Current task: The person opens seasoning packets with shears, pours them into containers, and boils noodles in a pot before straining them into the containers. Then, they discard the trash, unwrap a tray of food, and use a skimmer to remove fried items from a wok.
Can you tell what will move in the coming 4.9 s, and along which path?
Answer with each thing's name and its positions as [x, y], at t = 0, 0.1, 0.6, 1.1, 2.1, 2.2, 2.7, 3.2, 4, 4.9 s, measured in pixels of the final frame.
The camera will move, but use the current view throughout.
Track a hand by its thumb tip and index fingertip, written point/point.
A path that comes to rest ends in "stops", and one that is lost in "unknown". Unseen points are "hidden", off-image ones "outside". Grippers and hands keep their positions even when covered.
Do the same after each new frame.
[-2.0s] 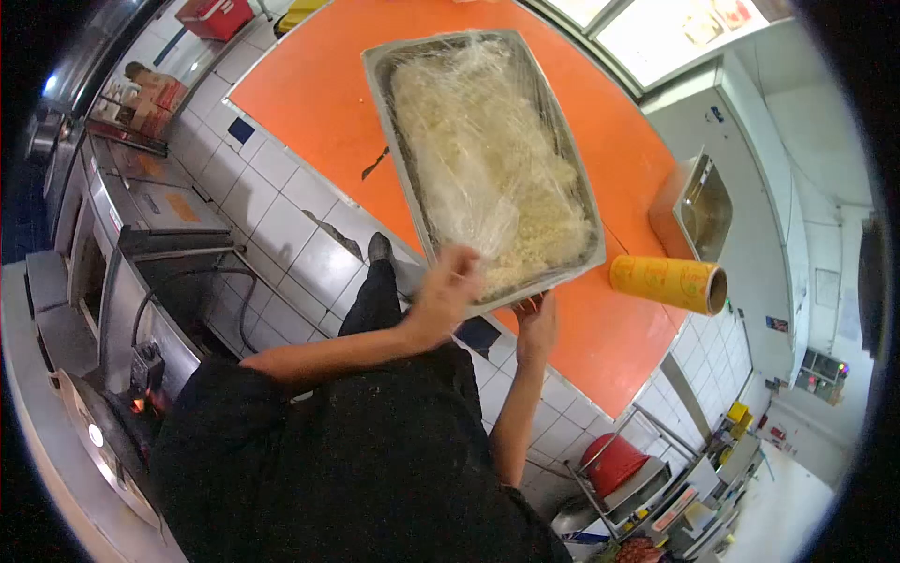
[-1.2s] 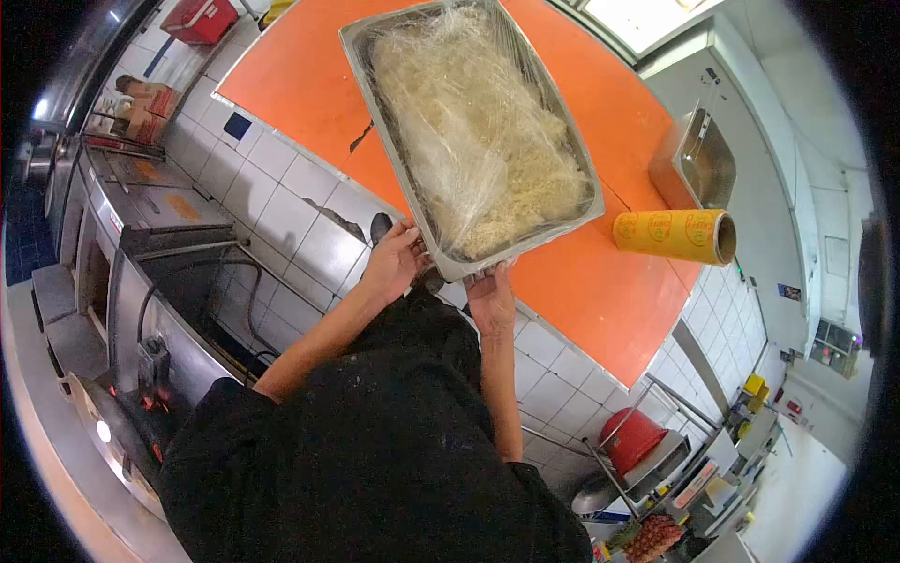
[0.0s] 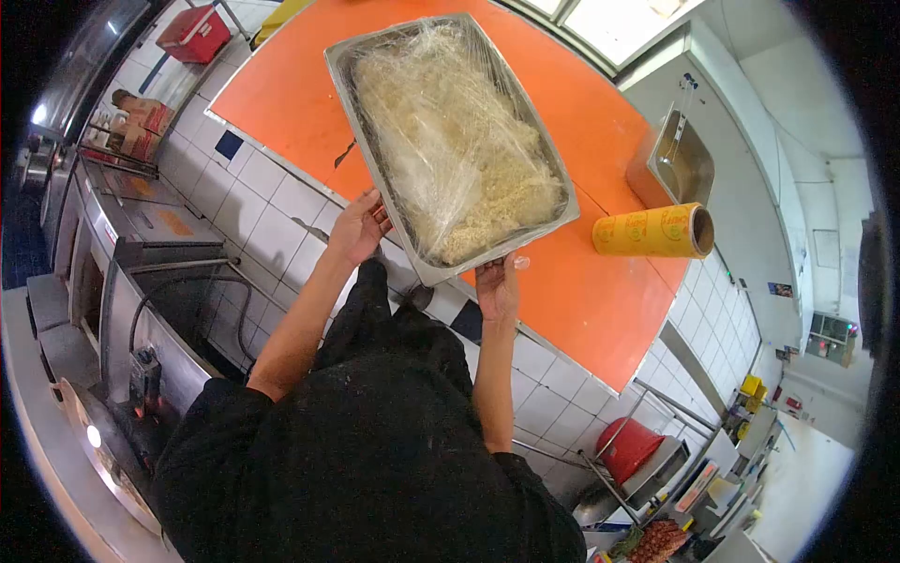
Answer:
clear plastic wrap sheet: [450, 141] [451, 141] [452, 142] [452, 144] [451, 146] [451, 146] [450, 144] [449, 145] [446, 154] [466, 101]
left hand: [373, 186]/[385, 185] [373, 188]/[385, 186] [379, 193]/[386, 191] [378, 202]/[384, 197] [387, 215]/[391, 213] [388, 217]/[393, 213] [389, 233]/[404, 232] [402, 254]/[422, 253] [402, 273]/[407, 281] [512, 100]/[516, 75]
right hand: [512, 248]/[505, 234] [515, 250]/[508, 238] [513, 255]/[509, 253] [516, 261]/[513, 261] [478, 265]/[472, 269] [470, 267]/[463, 275] [449, 279]/[441, 286] [444, 283]/[437, 288] [443, 291]/[439, 292] [576, 101]/[569, 103]

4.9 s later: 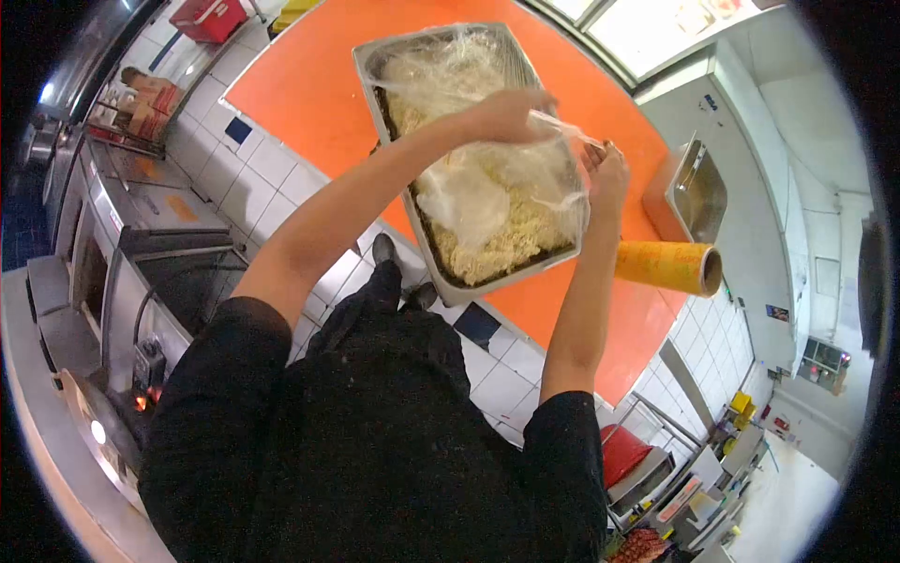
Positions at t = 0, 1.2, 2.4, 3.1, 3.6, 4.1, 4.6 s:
clear plastic wrap sheet: [499, 120] [454, 115] [454, 115] hidden hidden hidden hidden
left hand: [553, 134]/[556, 105] [457, 225]/[447, 214] [357, 307]/[350, 298] [225, 385]/[222, 383] [191, 416]/[188, 421] [208, 419]/[212, 424] [213, 418]/[215, 421]
right hand: [609, 133]/[601, 133] [498, 227]/[494, 228] [329, 257]/[322, 254] [208, 358]/[219, 368] [205, 376]/[209, 379] [192, 401]/[204, 414] [195, 407]/[210, 406]

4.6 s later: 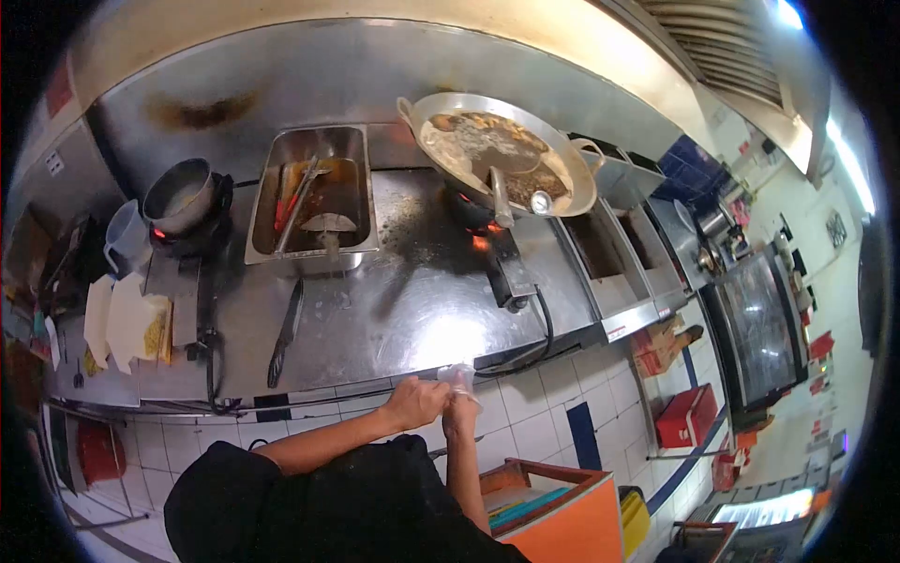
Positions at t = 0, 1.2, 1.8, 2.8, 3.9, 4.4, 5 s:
left hand: [445, 396]/[440, 391] [546, 370]/[544, 365] [527, 303]/[525, 316] [526, 300]/[524, 308] [528, 302]/[525, 311] [584, 385]/[582, 380] [587, 399]/[588, 394]
right hand: [463, 373]/[449, 380] [553, 346]/[540, 340] [587, 363]/[572, 357] [592, 372]/[567, 369] [593, 374]/[564, 368] [604, 360]/[579, 348] [574, 356]/[551, 349]

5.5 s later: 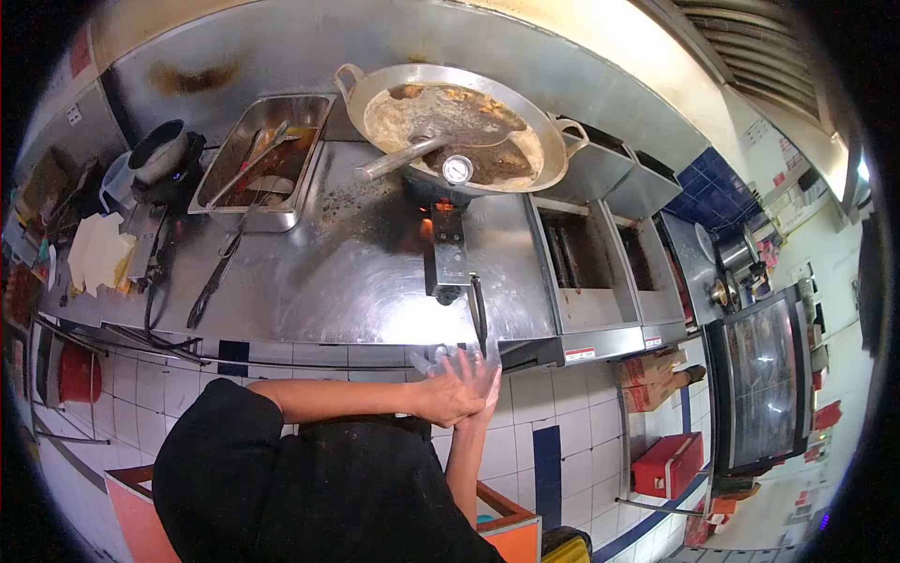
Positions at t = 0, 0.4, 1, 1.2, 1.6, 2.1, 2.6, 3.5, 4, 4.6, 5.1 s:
long-handled metal mesh skimmer: [442, 139] [442, 139] [440, 132] [441, 121] [438, 112] [431, 121] [430, 135] stops
batch of golden fried pieces: hidden hidden [473, 83] [465, 78] [452, 69] [440, 73] [447, 83] hidden hidden hidden hidden
left hand: [464, 410]/[466, 405] [450, 437]/[452, 431] [390, 152]/[395, 160] [382, 148]/[379, 150] [361, 151]/[359, 151] [353, 136]/[354, 141] [358, 148]/[355, 155] [324, 171]/[350, 192] [258, 403]/[249, 373] [146, 372]/[148, 364] [143, 250]/[160, 260]
right hand: [502, 368]/[478, 347] [493, 350]/[452, 330] [479, 365]/[455, 353] [468, 370]/[446, 360] [473, 378]/[456, 370] [468, 373]/[452, 365] [466, 376]/[449, 368] [460, 368]/[437, 364] [295, 304]/[273, 305] [174, 289]/[180, 301] [232, 315]/[224, 307]

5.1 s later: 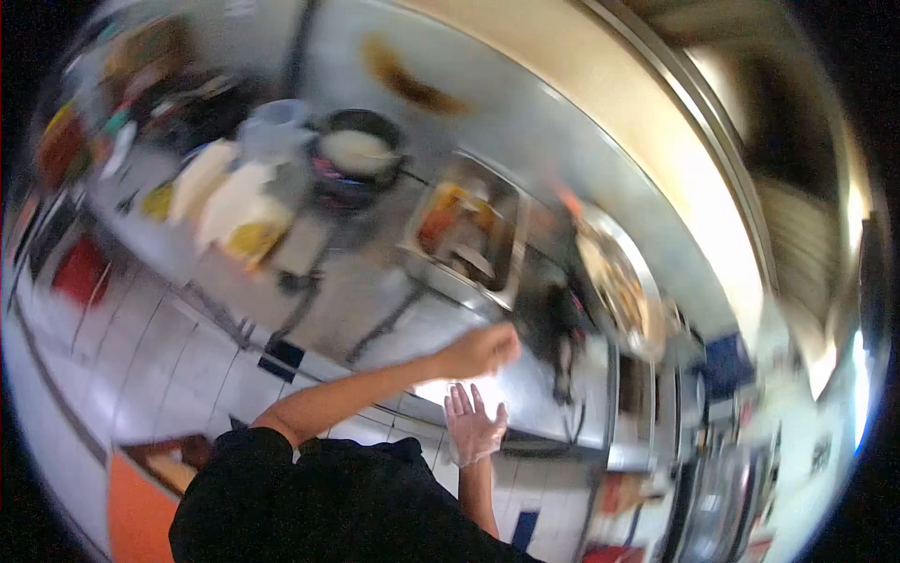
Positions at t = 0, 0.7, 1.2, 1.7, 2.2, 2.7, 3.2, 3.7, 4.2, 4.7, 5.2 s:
long-handled metal mesh skimmer: [598, 274] [601, 291] [601, 296] [607, 286] [618, 271] [620, 264] [629, 276] [617, 283] [619, 280] [630, 285] [622, 282]
batch of golden fried pieces: hidden [659, 314] [666, 321] [670, 309] [674, 290] [675, 280] [647, 267] [649, 268] [678, 296] [669, 311] [695, 324]
left hand: [520, 345]/[510, 352] [632, 330]/[625, 335] [624, 319]/[621, 321] [617, 311]/[614, 313] [627, 301]/[627, 301] [630, 297]/[627, 297] [624, 316]/[618, 311] [617, 311]/[612, 308] [635, 315]/[632, 315] [651, 362]/[644, 354] [656, 360]/[650, 352]
right hand: [505, 401]/[474, 383] [564, 495]/[550, 477] [562, 476]/[547, 460] [556, 469]/[542, 455] [553, 464]/[539, 451] [535, 456]/[520, 447] [532, 424]/[511, 417] [530, 429]/[511, 421] [534, 454]/[521, 446] [586, 452]/[575, 450] [590, 451]/[574, 447]

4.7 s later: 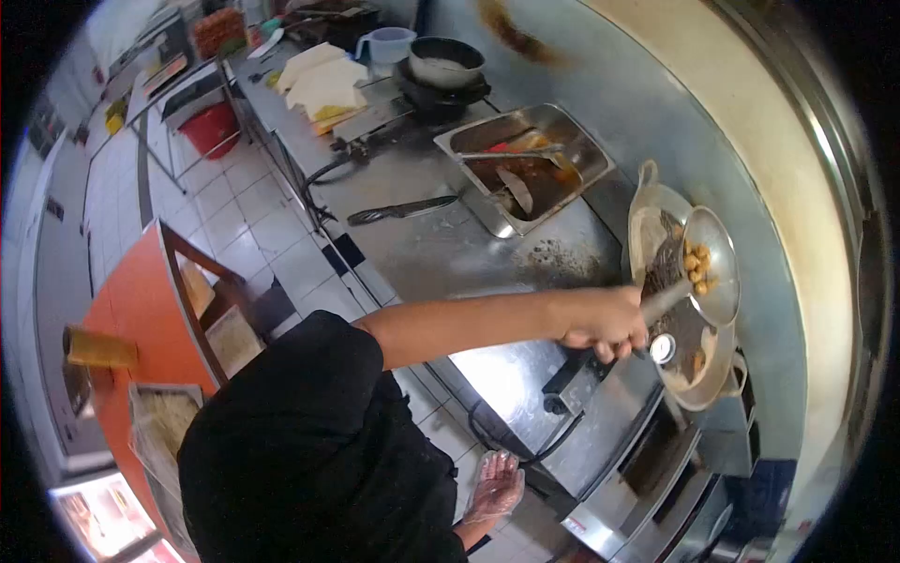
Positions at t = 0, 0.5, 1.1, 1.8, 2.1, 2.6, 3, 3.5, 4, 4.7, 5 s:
long-handled metal mesh skimmer: [689, 284] [723, 321] [737, 445] [747, 457] [745, 398] [747, 483] [755, 476] [761, 502] outside outside outside
batch of golden fried pieces: [697, 267] [749, 330] [756, 478] [763, 487] [763, 422] [761, 501] [767, 493] [770, 516] outside outside outside
left hand: [641, 341]/[636, 326] [650, 343]/[652, 333] [682, 471]/[682, 464] [707, 484]/[707, 482] [705, 436]/[705, 424] [733, 495]/[733, 496] [740, 486]/[739, 490] [720, 550]/[724, 536] outside outside outside
right hand: [524, 470]/[513, 458] [534, 476]/[523, 460] [563, 558]/[556, 544] [627, 554]/[618, 544] outside/[642, 554] outside outside outside outside outside outside

